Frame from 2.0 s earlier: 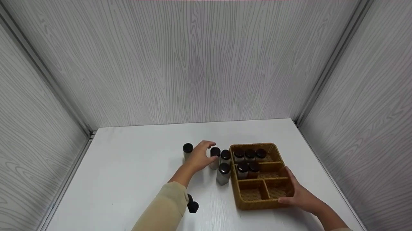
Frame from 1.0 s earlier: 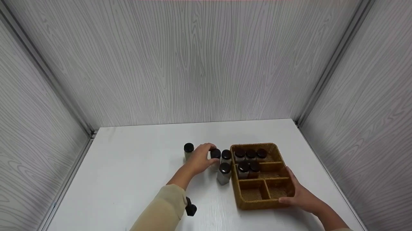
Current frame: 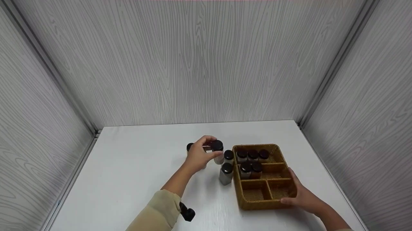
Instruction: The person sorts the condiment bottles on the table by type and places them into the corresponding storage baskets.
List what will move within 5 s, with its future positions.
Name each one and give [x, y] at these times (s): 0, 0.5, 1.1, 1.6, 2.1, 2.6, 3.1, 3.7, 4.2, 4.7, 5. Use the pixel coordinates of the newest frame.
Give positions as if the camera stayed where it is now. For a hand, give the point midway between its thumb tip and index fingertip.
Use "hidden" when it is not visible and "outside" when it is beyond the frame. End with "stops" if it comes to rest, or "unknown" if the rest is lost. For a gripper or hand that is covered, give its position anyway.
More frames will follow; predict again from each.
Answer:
round jar with dark lid: [218, 152] [227, 157] [239, 165] [245, 167] [256, 173] [269, 176] [277, 181] [276, 183] stops
left hand: [217, 143] [227, 147] [240, 154] [246, 158] [257, 163] [269, 167] [279, 171] [278, 176] stops

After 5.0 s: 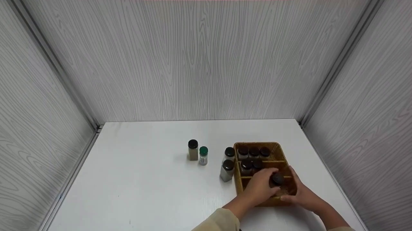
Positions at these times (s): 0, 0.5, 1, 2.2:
left hand: [276, 175] [265, 172] [236, 160] [228, 162]

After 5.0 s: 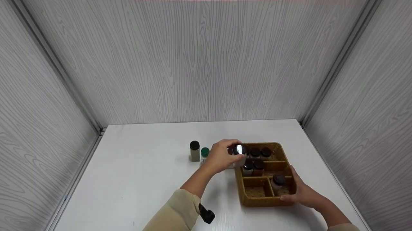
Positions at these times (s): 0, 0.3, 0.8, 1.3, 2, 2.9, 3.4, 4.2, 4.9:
black-capped gray spice bottle: [239, 155] [243, 154] [256, 157] [266, 159] [271, 161] [270, 166] stops
left hand: [240, 147] [245, 145] [257, 148] [268, 149] [273, 151] [271, 158] stops

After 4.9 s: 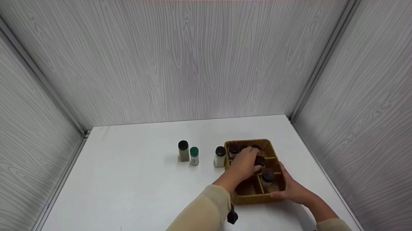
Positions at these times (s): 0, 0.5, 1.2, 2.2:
left hand: [258, 156] [248, 153] [220, 143] [220, 148]

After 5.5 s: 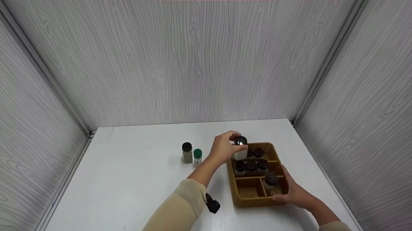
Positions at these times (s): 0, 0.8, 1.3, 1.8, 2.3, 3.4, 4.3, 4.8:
black-capped white spice bottle: [240, 148] [259, 149] [267, 149] [270, 149] [270, 150] stops
left hand: [242, 138] [260, 139] [268, 140] [271, 141] [272, 141] [270, 148] stops

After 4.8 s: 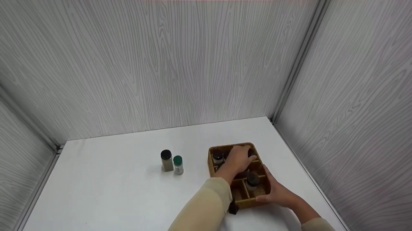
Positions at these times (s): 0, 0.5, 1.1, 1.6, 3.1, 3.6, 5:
left hand: [249, 148] [244, 146] [214, 150] [190, 155] [164, 150] [165, 152] [163, 148]

